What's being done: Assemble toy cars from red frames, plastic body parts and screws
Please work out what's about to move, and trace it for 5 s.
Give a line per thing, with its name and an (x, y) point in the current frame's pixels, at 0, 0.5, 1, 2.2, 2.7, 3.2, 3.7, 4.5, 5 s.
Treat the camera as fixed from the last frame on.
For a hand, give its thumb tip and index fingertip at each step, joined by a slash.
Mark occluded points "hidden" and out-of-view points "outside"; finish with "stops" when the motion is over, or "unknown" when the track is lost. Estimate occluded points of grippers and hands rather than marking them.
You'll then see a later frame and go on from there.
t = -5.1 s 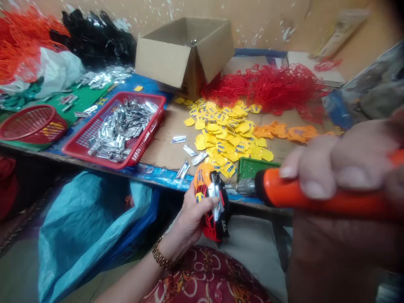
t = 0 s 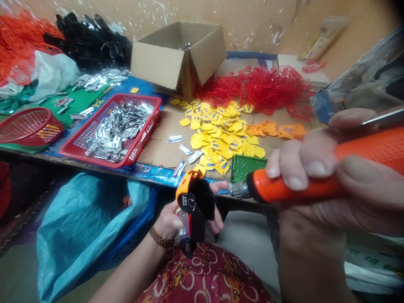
orange electric screwdriver: (347, 164) (345, 164) (342, 164) (339, 163) (342, 165) (341, 164) (341, 165) (350, 186) hidden
orange, red and black toy car: (193, 212) (195, 216) (198, 214) (201, 213) (205, 215) (205, 215) (206, 215) (210, 209) (209, 208)
left hand: (188, 226)/(224, 191) (191, 230)/(220, 193) (192, 229)/(219, 193) (201, 231)/(218, 190) (205, 238)/(224, 195) (205, 240)/(222, 196) (206, 239)/(223, 195) (213, 207)/(212, 190) (217, 202)/(214, 187)

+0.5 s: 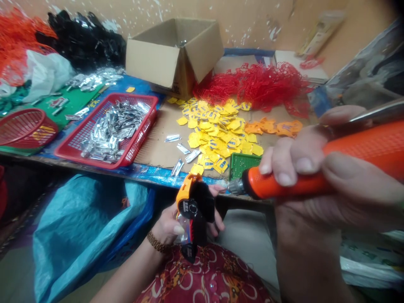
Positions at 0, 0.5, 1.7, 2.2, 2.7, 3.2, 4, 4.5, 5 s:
orange electric screwdriver: (344, 162) (341, 161) (338, 161) (341, 162) (340, 162) (340, 162) (350, 184) hidden (324, 182)
orange, red and black toy car: (193, 216) (196, 214) (199, 214) (203, 216) (203, 215) (204, 215) (208, 209) stops
left hand: (189, 231)/(218, 192) (190, 230)/(218, 193) (199, 231)/(216, 190) (203, 239)/(222, 194) (202, 241)/(221, 195) (204, 240)/(221, 195) (211, 206)/(210, 190) (215, 202)/(213, 186) (216, 201)/(211, 184)
right hand: (321, 149)/(360, 123) (321, 160)/(330, 116) (320, 159)/(336, 119) (286, 156)/(336, 129) (307, 157)/(362, 132) (302, 160)/(330, 123) unknown

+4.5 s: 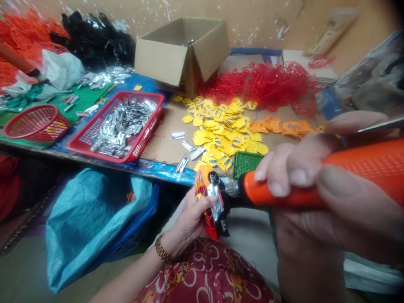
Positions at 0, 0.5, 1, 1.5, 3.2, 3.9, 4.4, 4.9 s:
orange electric screwdriver: hidden (330, 171) (329, 172) (329, 177) (318, 100) (377, 115) (366, 106) (365, 107)
orange, red and black toy car: (211, 203) (213, 202) (212, 202) (212, 203) (198, 221) (211, 192) (209, 194) (208, 196)
left hand: (220, 197)/(217, 182) (220, 196)/(215, 181) (220, 196)/(216, 181) (218, 196)/(213, 181) (189, 261)/(210, 209) (213, 201)/(217, 184) (207, 205)/(213, 185) (207, 207)/(211, 186)

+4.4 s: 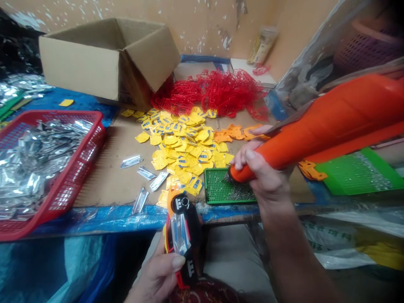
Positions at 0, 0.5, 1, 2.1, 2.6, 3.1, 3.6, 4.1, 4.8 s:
orange electric screwdriver: (319, 126) (318, 126) (319, 128) (319, 125) (317, 126) (318, 126) (328, 120) (353, 156) hidden
orange, red and black toy car: (182, 236) (182, 236) (182, 236) (183, 236) (183, 235) (181, 232) (181, 226) (186, 217) (188, 227)
left hand: (179, 259)/(186, 217) (180, 259)/(185, 217) (183, 258)/(191, 214) (183, 257)/(190, 214) (183, 257)/(190, 213) (181, 254)/(189, 221) (180, 248)/(186, 217) (191, 236)/(189, 192) (196, 246)/(190, 197)
right hand: (245, 152)/(256, 144) (241, 154)/(252, 150) (243, 151)/(254, 146) (242, 151)/(251, 151) (237, 152)/(249, 144) (239, 151)/(253, 142) (243, 149)/(258, 145) unknown

